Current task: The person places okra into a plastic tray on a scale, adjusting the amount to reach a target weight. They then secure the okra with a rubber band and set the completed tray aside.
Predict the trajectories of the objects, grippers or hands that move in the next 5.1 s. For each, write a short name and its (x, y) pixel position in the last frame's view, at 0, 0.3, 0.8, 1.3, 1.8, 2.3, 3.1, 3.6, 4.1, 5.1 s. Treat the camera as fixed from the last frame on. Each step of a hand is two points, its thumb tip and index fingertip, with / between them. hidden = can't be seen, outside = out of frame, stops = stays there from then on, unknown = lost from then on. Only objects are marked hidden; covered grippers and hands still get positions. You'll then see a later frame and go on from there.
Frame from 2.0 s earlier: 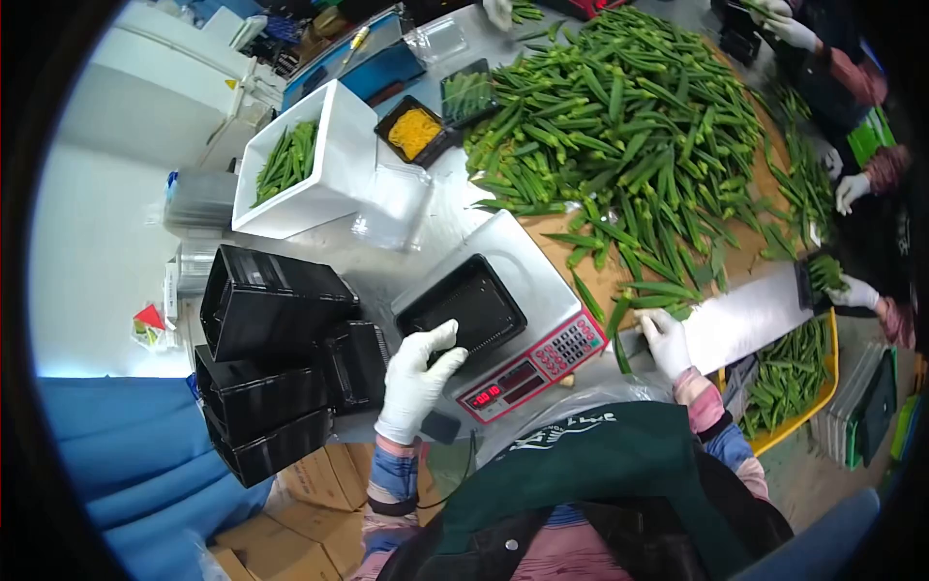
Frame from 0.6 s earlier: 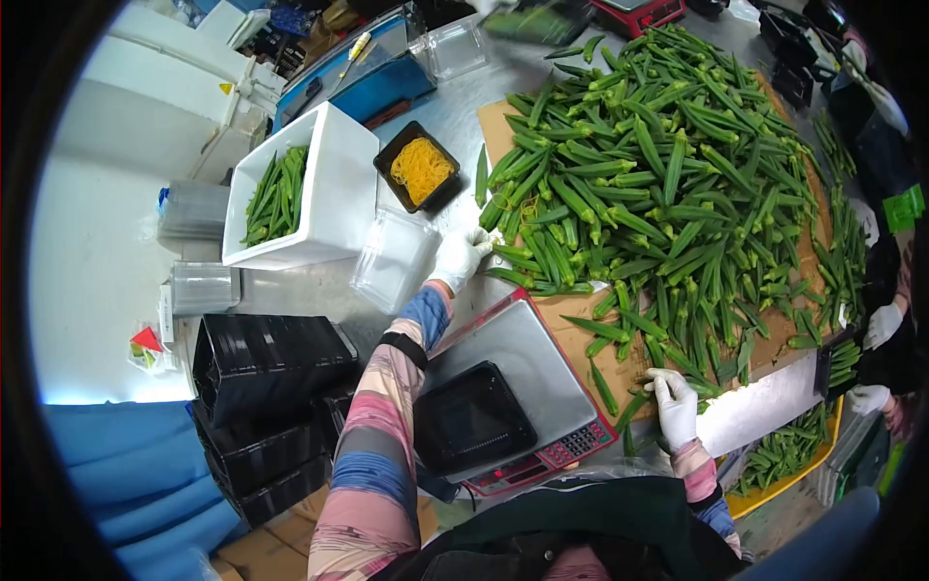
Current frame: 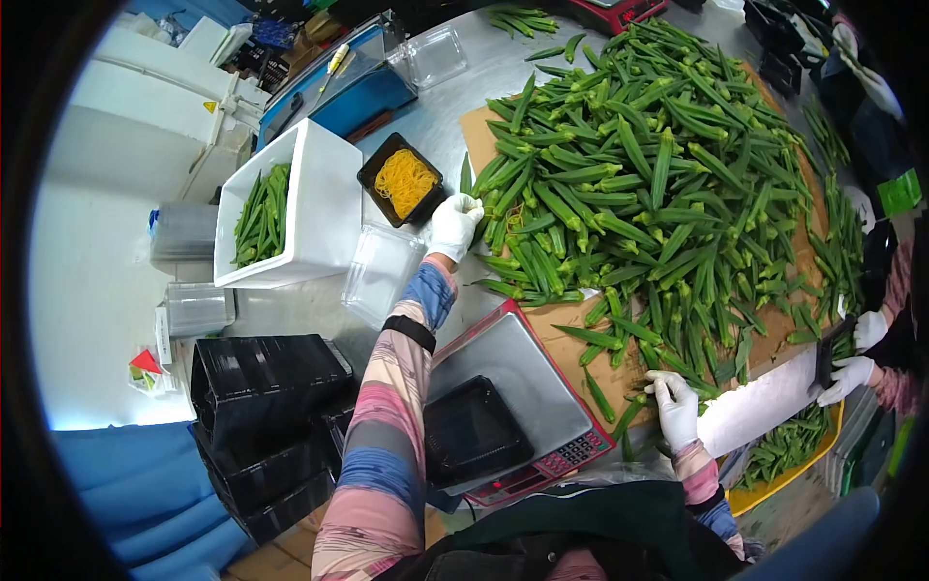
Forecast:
empty black plastic tray: (473, 433) (473, 433) (473, 433) (473, 433) (473, 433) (473, 433) (473, 433) (473, 433) (480, 420) (350, 459)
small bunch of yellow rubber bands: (508, 224) (512, 220) (505, 209) (472, 187) (637, 366) (682, 441) (740, 406) stops
black tray filled with okra: (836, 353) (836, 353) (836, 353) (836, 353) (836, 353) (836, 353) (836, 353) (769, 380) (749, 372) (504, 436)
left hand: (482, 206)/(479, 211) (507, 229)/(509, 216) (501, 212)/(499, 204) (470, 186)/(468, 187) (649, 381)/(652, 365) (694, 497)/(722, 482) (618, 496)/(619, 489) (410, 460)/(376, 444) (449, 462)/(437, 448) (372, 507)/(329, 512)
right hand: (656, 381)/(649, 377) (652, 380)/(644, 375) (656, 380)/(650, 375) (655, 379)/(649, 374) (649, 420)/(674, 356) (707, 427)/(693, 428) (809, 418)/(806, 414) (808, 378)/(810, 368) (813, 387)/(813, 371) (552, 448)/(547, 442)

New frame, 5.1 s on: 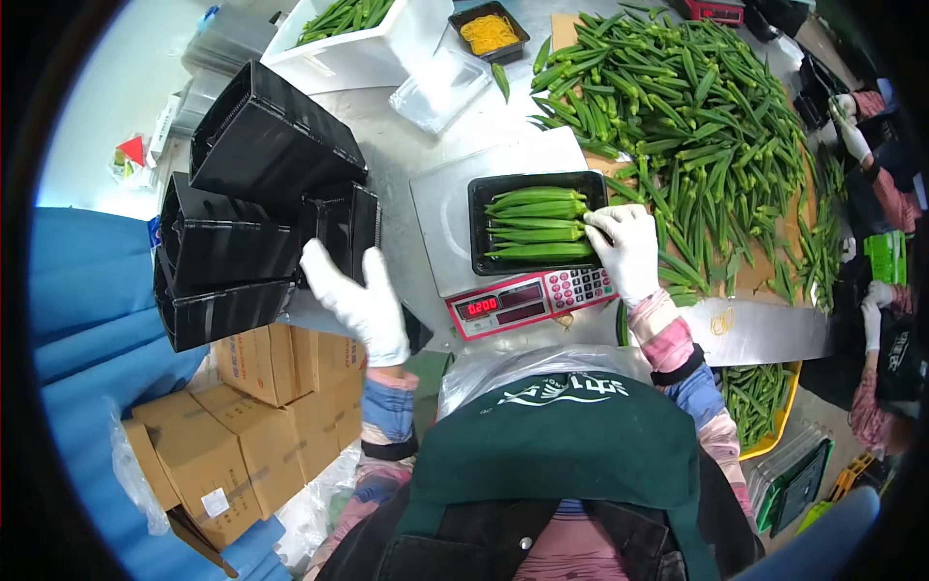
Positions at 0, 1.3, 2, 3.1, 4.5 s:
black tray filled with okra: (537, 222) (544, 219) (540, 223) (564, 212) (559, 221)
okra pod: (539, 195) (546, 192) (483, 166) (579, 189) hidden
left hand: (372, 254)/(316, 244) (506, 203)/(511, 185) (444, 193)/(443, 179) (535, 224)/(537, 188) (510, 215)/(510, 193)
right hand: (591, 231)/(591, 219) (578, 247)/(574, 223) (570, 215)/(577, 199) (701, 210)/(705, 204) (830, 246)/(823, 219)

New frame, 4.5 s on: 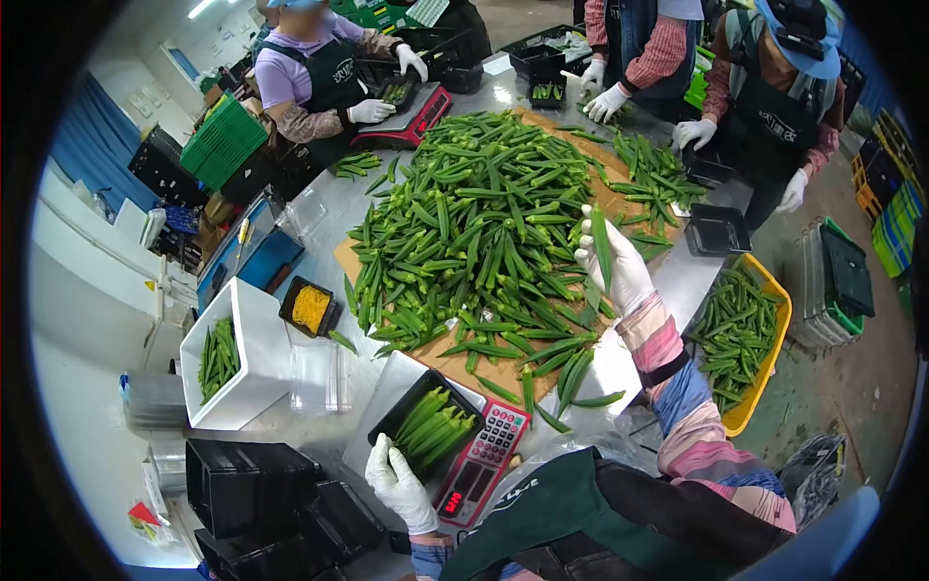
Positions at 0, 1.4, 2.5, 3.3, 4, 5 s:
left hand: (394, 454)/(383, 441) (421, 437)/(413, 418) (383, 456)/(358, 446) (376, 471)/(365, 461) (408, 416)/(400, 399) (576, 400)/(573, 382)
right hand: (608, 220)/(585, 209) (585, 392)/(573, 386) (550, 386)/(540, 381) (570, 337)/(566, 340) (569, 344)/(561, 340) (682, 292)/(685, 293)

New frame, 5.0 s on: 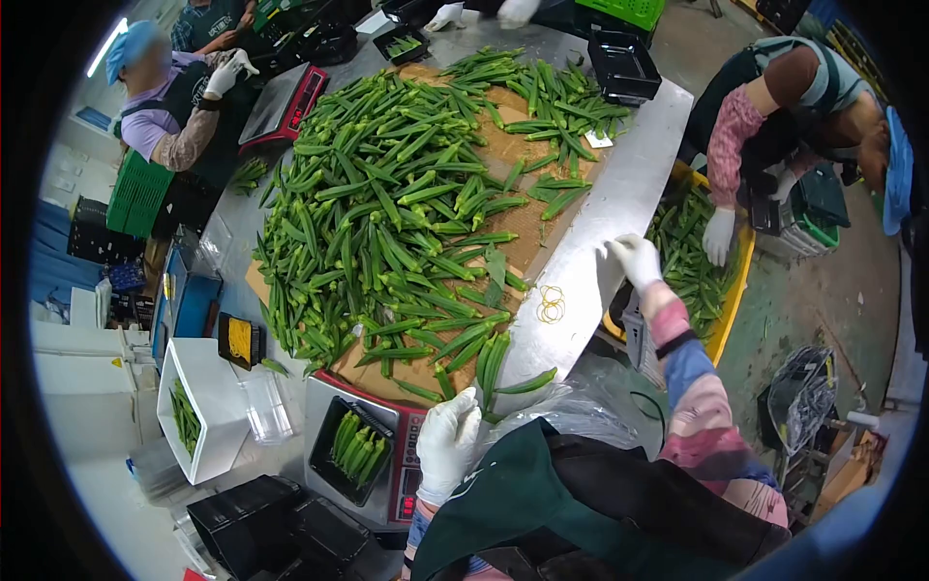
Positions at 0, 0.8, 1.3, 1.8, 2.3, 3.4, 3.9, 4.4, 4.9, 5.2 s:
dark green okra pod: hidden (605, 219) (608, 232) (522, 281) (330, 448) hidden hidden hidden hidden hidden
light green okra pod: hidden hidden hidden hidden hidden (431, 193) (428, 194) (453, 180) (463, 224) (445, 229)
left hand: (477, 415)/(468, 396) (477, 411)/(468, 393) (481, 430)/(473, 415) (479, 439)/(471, 423) (464, 458)/(457, 444) (456, 436)/(446, 421) (451, 427)/(441, 411) (452, 422)/(441, 405) (457, 426)/(446, 409) (457, 429)/(446, 411)
right hand: (609, 244)/(614, 243) (615, 230)/(581, 217) (623, 249)/(584, 230) (543, 291)/(520, 282) (336, 437)/(327, 431) (544, 205)/(545, 205) (448, 191)/(448, 186) (453, 197)/(441, 203) (481, 241)/(470, 248) (455, 229)/(454, 227)

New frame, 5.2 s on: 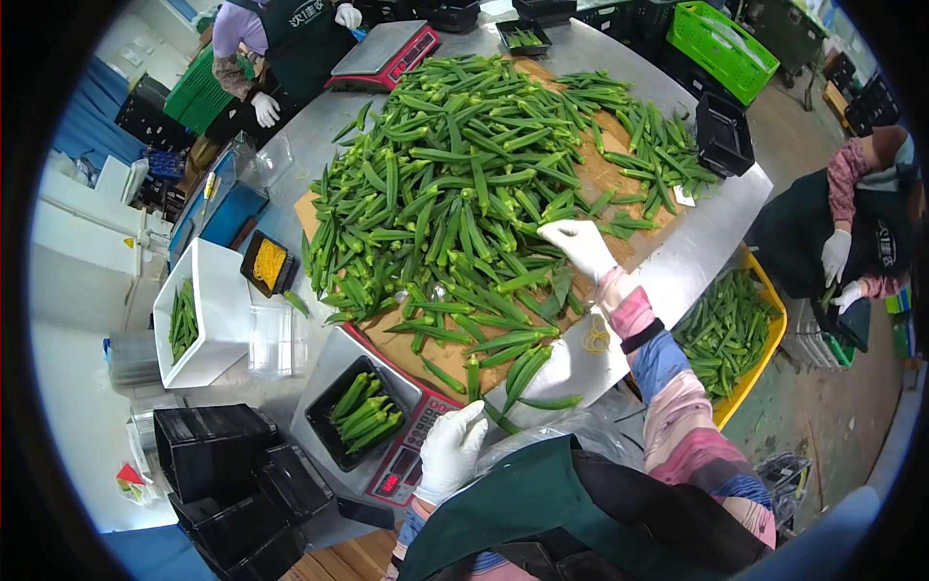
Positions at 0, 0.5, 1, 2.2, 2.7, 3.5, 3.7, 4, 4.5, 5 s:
black tray filled with okra: (357, 413) (357, 413) (357, 413) (353, 420) (345, 430) (352, 418) (348, 419) (350, 418) (355, 415) (355, 411)
long okra pod: (440, 155) (440, 155) (502, 139) hidden hidden hidden hidden hidden hidden hidden
left hand: (485, 427)/(480, 407) (472, 416)/(466, 396) (469, 413)/(463, 394) (340, 431)/(326, 412) (287, 480)/(275, 472) (384, 421)/(353, 390) (378, 422)/(345, 394) (337, 429)/(301, 411) (336, 434)/(305, 419) (353, 429)/(321, 413)
right hand: (545, 234)/(542, 231) (483, 176)/(490, 178) (526, 165)/(522, 168) (470, 406)/(468, 414) stops

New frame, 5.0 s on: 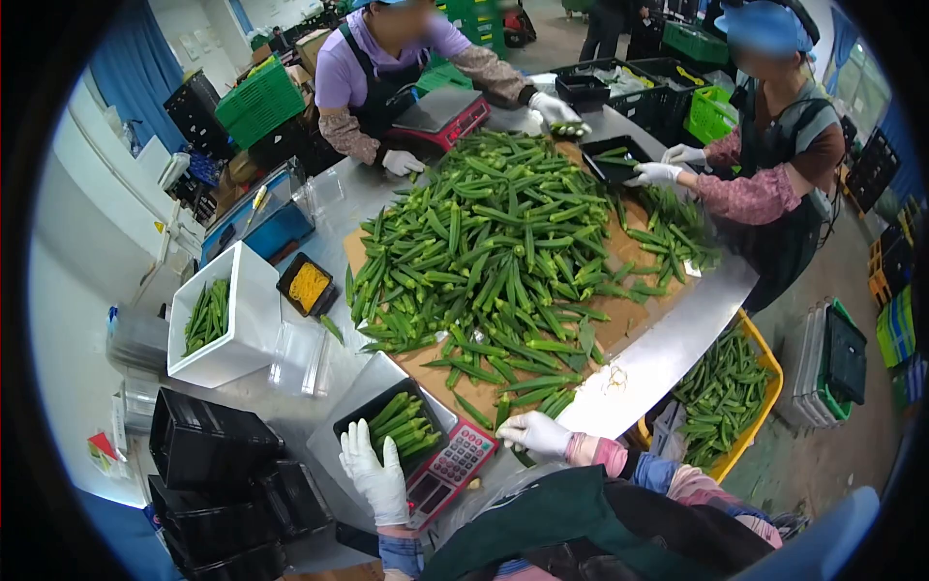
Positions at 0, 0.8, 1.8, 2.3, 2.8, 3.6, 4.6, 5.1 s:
left hand: (389, 443)/(361, 422) (389, 441)/(364, 422) (389, 440)/(373, 423) (390, 443)/(375, 426) (400, 432)/(382, 419) (397, 428)/(381, 406) (399, 438)/(393, 419) unknown
right hand: (499, 432)/(499, 438) (523, 397)/(522, 400) (626, 267)/(627, 261) (672, 255)/(675, 239) (680, 254)/(688, 247) (691, 241)/(691, 229) (672, 262)/(673, 263) (662, 276)/(673, 279)

